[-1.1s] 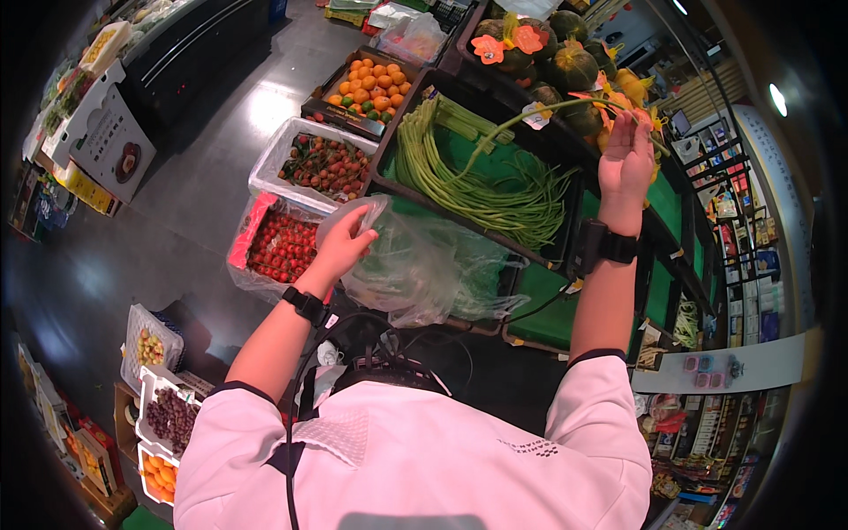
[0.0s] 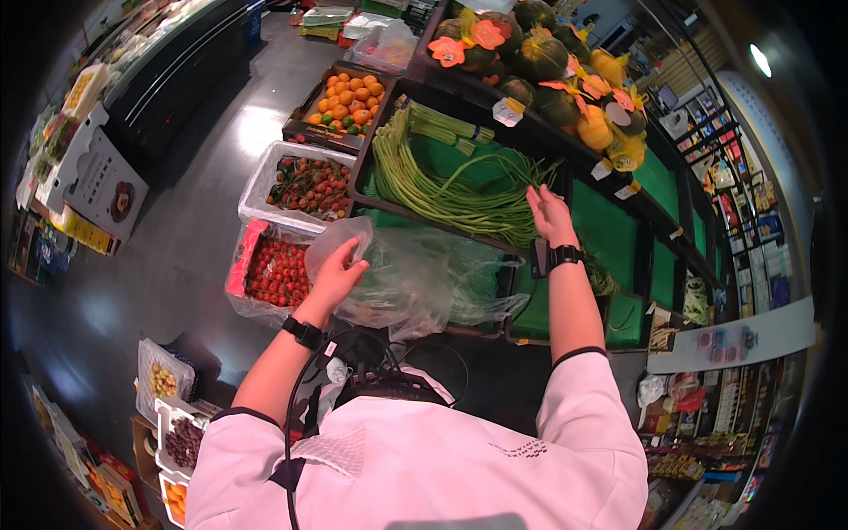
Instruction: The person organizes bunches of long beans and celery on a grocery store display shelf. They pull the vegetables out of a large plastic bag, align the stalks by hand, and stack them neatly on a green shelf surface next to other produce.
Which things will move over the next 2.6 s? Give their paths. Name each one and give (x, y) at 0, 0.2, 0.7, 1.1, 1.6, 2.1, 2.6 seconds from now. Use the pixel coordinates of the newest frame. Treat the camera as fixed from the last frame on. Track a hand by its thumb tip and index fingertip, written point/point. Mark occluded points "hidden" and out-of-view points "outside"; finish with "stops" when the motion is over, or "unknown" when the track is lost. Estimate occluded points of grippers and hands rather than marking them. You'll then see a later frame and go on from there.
left hand: (367, 264)/(359, 241) (364, 268)/(356, 245) (359, 260)/(354, 236) (355, 266)/(354, 237) (364, 285)/(366, 259) (355, 283)/(358, 256) (361, 266)/(368, 239)
right hand: (544, 186)/(537, 187) (538, 208)/(553, 207) (485, 248)/(479, 239) (417, 313)/(407, 302) (452, 307)/(459, 308) (443, 314)/(443, 314) (443, 306)/(447, 303)

